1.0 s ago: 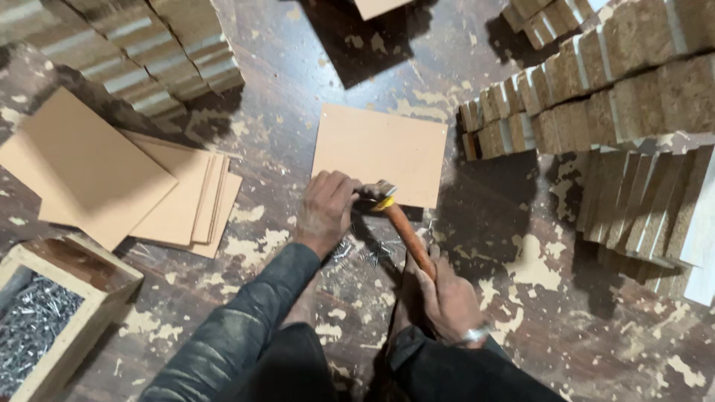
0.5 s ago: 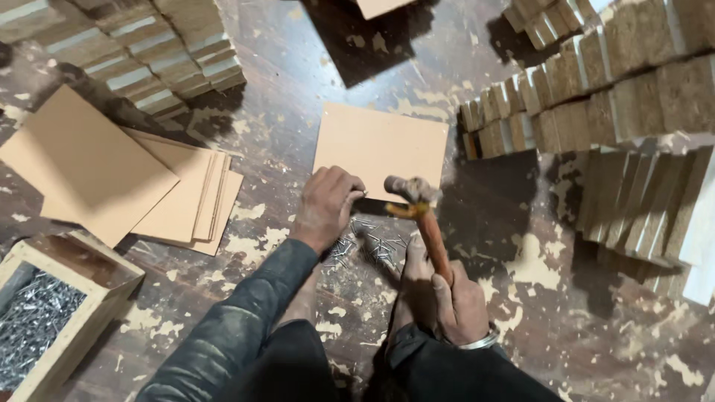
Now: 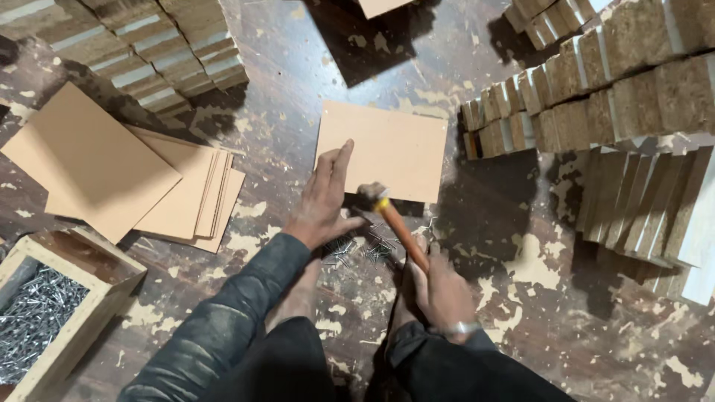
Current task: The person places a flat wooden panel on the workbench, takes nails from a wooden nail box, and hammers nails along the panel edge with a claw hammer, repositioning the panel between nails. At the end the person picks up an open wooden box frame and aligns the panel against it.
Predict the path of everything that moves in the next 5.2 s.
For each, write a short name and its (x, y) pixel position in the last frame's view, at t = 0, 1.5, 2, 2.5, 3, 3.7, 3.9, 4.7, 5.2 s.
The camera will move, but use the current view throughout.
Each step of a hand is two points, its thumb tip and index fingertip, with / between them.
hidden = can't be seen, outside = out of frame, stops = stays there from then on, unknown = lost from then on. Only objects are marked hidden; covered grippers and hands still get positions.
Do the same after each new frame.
claw hammer with orange handle and yellow band: (401, 228) (486, 231) (490, 223) stops
left hand: (366, 225)/(348, 142) (366, 219)/(349, 149) (337, 169)/(313, 144) (289, 150)/(306, 134) (315, 191)/(308, 158) (306, 196)/(307, 172) (311, 194)/(307, 172) (322, 191)/(304, 172) (322, 192)/(304, 174)
right hand: (424, 267)/(433, 261) (475, 273)/(475, 280) (441, 212)/(465, 187) (464, 199)/(460, 163) (417, 202)/(440, 161) (418, 201)/(433, 174) (416, 202)/(432, 175) (393, 176)/(422, 146) (399, 183)/(423, 147)

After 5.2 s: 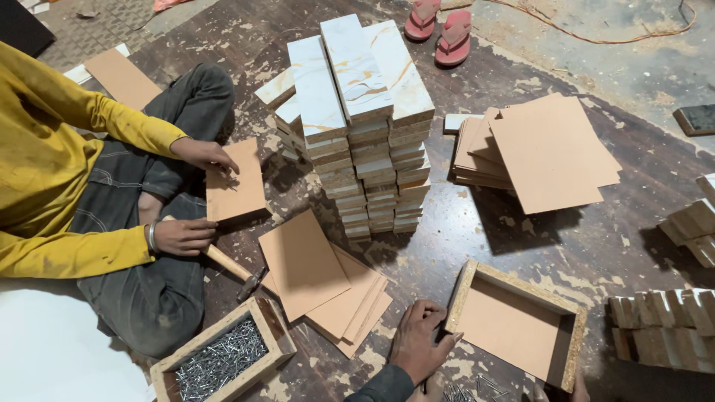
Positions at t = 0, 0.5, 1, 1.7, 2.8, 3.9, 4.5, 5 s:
open wooden box frame with tan back panel: (516, 326) (515, 325) (514, 325) (515, 318) (515, 338) (513, 336) (502, 336) (503, 336)
left hand: (457, 337)/(442, 315) (457, 337)/(442, 314) (453, 336)/(441, 315) (464, 349)/(449, 301) (446, 354)/(445, 308) (446, 348)/(446, 311) (441, 366)/(463, 269) (435, 355)/(466, 272)
right hand: (534, 355)/(564, 327) (534, 364)/(561, 331) (536, 376)/(572, 354) (541, 393)/(576, 365) outside outside/(585, 390) (551, 401)/(578, 372) (545, 400)/(572, 372)

